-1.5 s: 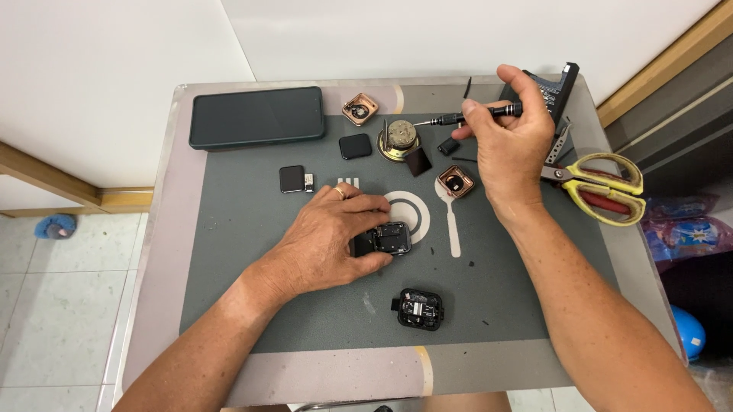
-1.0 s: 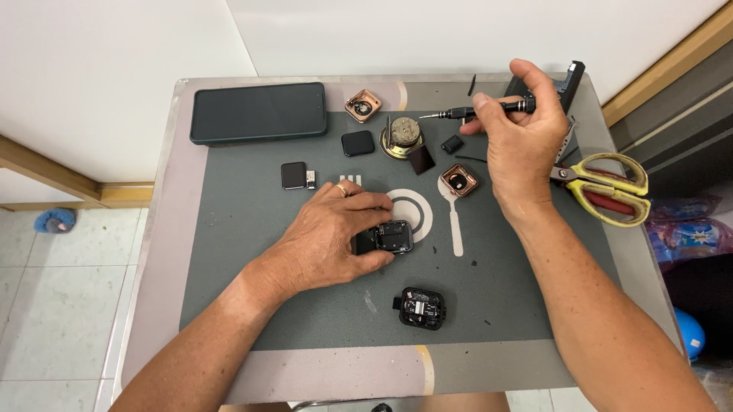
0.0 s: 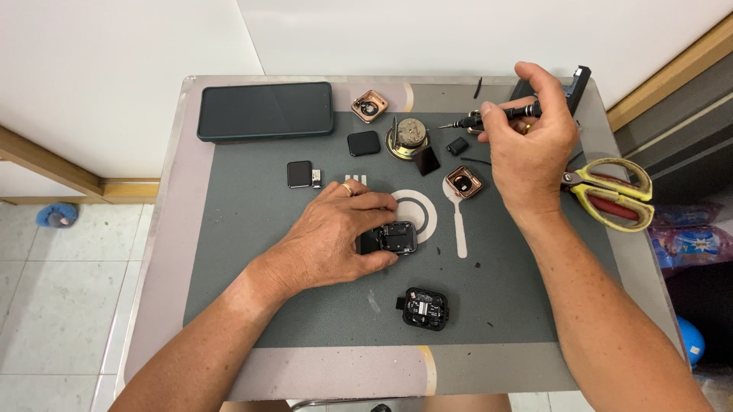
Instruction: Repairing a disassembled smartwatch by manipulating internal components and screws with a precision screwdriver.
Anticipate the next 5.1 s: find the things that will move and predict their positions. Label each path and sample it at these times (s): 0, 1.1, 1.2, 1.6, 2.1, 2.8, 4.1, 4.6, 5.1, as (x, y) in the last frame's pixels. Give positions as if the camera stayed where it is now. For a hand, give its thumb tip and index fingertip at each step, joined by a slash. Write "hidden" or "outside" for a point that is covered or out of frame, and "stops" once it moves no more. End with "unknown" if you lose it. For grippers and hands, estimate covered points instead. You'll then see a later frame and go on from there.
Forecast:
black precision screwdriver: (490, 118) (486, 120) (487, 121) (429, 166) (430, 167) (432, 172) (431, 177) stops
left hand: (393, 261)/(396, 221) (399, 262)/(398, 217) (400, 247)/(395, 195) (381, 201)/(375, 181) (371, 194)/(371, 184) stops
right hand: (490, 107)/(512, 70) (489, 105)/(510, 81) (489, 106)/(509, 82) (431, 150)/(442, 123) (430, 151)/(443, 123) (426, 159)/(448, 122) (430, 168)/(452, 124) (426, 172)/(448, 129) (427, 172)/(449, 131)

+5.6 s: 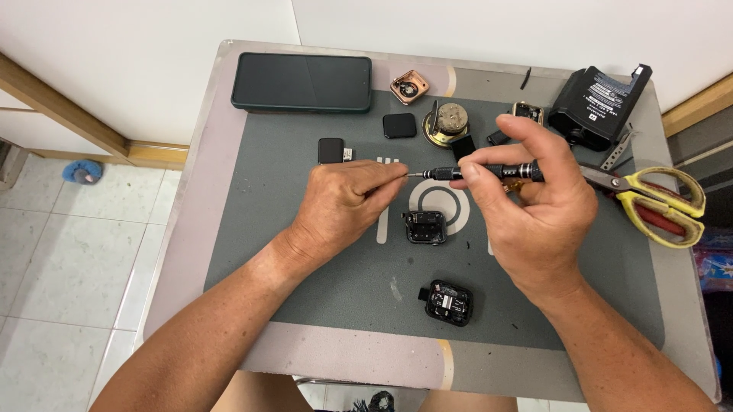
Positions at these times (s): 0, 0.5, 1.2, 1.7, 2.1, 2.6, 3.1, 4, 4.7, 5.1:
black precision screwdriver: (475, 173) (476, 172) (477, 172) (470, 173) (474, 172) (472, 174) (468, 176) (504, 192) (490, 182) (487, 188)
left hand: (404, 179)/(405, 169) (402, 178)/(406, 170) (403, 179)/(406, 169) (403, 180)/(404, 170) (402, 177)/(403, 170) (402, 179)/(405, 170) (398, 176)/(402, 173) (423, 257)/(428, 194) (422, 207)/(423, 199) (419, 202)/(420, 200)
right hand: (471, 162)/(502, 123) (472, 161)/(502, 122) (475, 160)/(505, 124) (464, 171)/(489, 121) (478, 163)/(503, 120) (472, 166)/(500, 122) (461, 174)/(492, 119) (492, 172)/(518, 126) (488, 164)/(520, 107) (479, 169)/(516, 119)

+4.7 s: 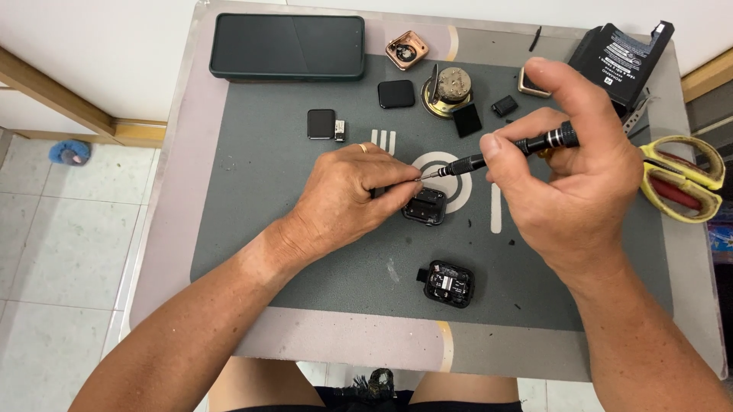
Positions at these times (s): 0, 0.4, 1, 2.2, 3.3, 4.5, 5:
black precision screwdriver: (497, 154) (493, 162) (513, 172) (489, 182) (485, 186) (481, 183) (466, 174)
left hand: (421, 183)/(422, 175) (417, 178)/(419, 176) (420, 236)/(427, 175) (420, 235)/(421, 189) (419, 229)/(427, 186) stops
right hand: (495, 134)/(534, 67) (484, 141)/(528, 80) (502, 141)/(527, 95) (479, 158)/(464, 129) (456, 165)/(453, 140) (470, 176)/(442, 136) (460, 161)/(427, 142)

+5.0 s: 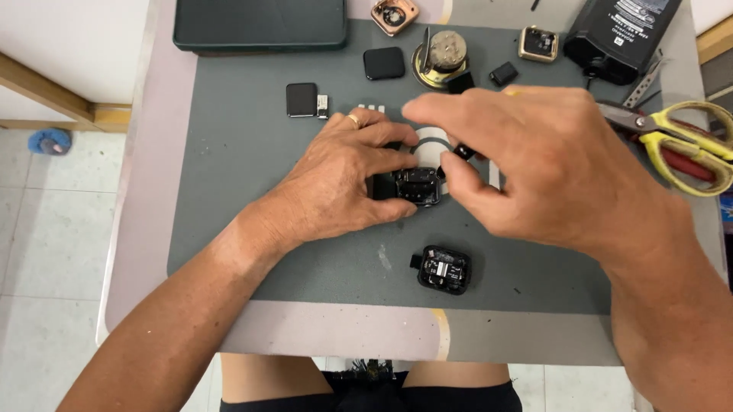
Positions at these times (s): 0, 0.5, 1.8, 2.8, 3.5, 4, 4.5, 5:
black precision screwdriver: (464, 153) (476, 156) (476, 164) (479, 170) (476, 167) hidden hidden hidden
opened black smartwatch body with hinged screen: (418, 187) (416, 188) (415, 188) (416, 188) (416, 189) (392, 191) (388, 190) (408, 189)
left hand: (410, 211)/(418, 166) (410, 212)/(417, 169) (410, 211)/(421, 164) (409, 214)/(419, 169) (408, 215)/(416, 173) (400, 214)/(420, 164) (395, 212)/(416, 168) (415, 210)/(422, 174)
right hand: (456, 139)/(418, 117) (479, 148)/(439, 120) (446, 146)/(430, 133) (445, 138)/(435, 141) (458, 145)/(429, 136) (457, 161)/(416, 147) (480, 156)/(429, 147) (455, 153)/(430, 137)

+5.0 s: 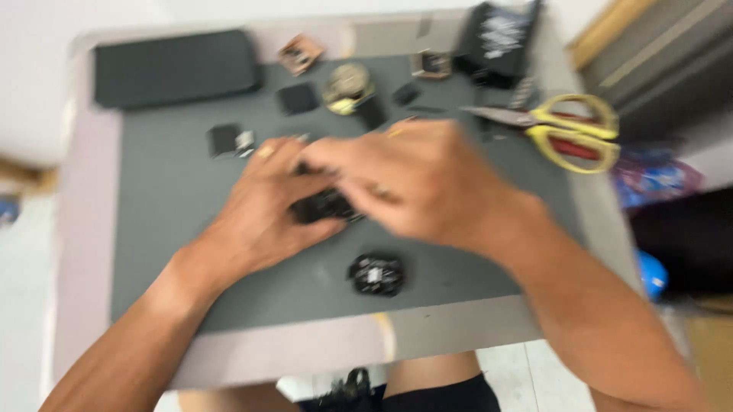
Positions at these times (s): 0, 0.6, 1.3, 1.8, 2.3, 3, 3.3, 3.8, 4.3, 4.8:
black precision screwdriver: hidden (372, 169) (363, 175) (368, 175) (365, 174) (358, 177) (362, 174) (362, 177) (364, 176) (369, 176)
left hand: (341, 223)/(343, 189) (339, 223)/(342, 179) (338, 223)/(342, 174) (338, 223)/(341, 177) (338, 225)/(340, 178) (337, 224)/(340, 178) (336, 224)/(339, 178) (337, 224)/(340, 177) (338, 226)/(338, 185) (338, 225)/(342, 180)
right hand: (348, 168)/(313, 159) (351, 161)/(324, 147) (351, 168)/(314, 140) (354, 164)/(327, 130) (358, 164)/(314, 145) (355, 168)/(307, 150) (354, 165)/(309, 141) (348, 167)/(312, 152) (360, 168)/(316, 150) (350, 178)/(328, 153)

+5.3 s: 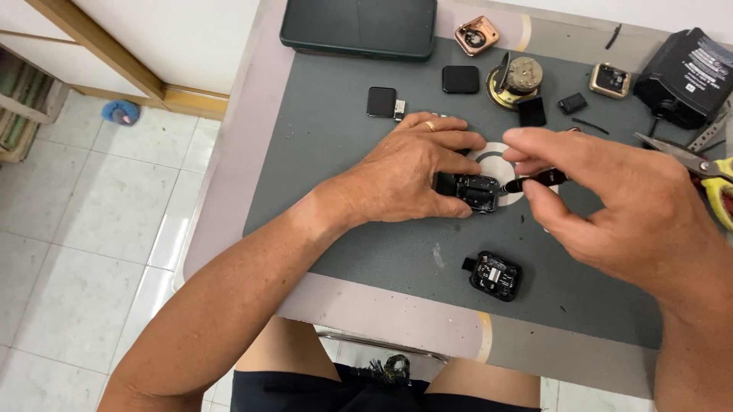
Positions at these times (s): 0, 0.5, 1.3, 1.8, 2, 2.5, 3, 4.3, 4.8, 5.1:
opened black smartwatch body with hinged screen: (476, 193) (474, 194) (475, 194) (474, 193) (475, 194) (475, 193) (474, 195) (438, 192) (443, 191) (447, 191)
left hand: (466, 217)/(482, 176) (463, 216)/(482, 171) (464, 217)/(481, 174) (463, 217)/(482, 174) (464, 217)/(483, 176) (462, 218)/(482, 178) (462, 217)/(480, 176) (452, 217)/(472, 164) (453, 211)/(478, 162) (474, 213)/(488, 148)
right hand: (540, 173)/(514, 137) (532, 162)/(519, 139) (537, 175)/(508, 144) (531, 165)/(523, 131) (528, 177)/(508, 150) (540, 168)/(508, 140) (523, 163)/(511, 154) (554, 174)/(520, 157) (566, 161)/(544, 170) (541, 186)/(528, 142)

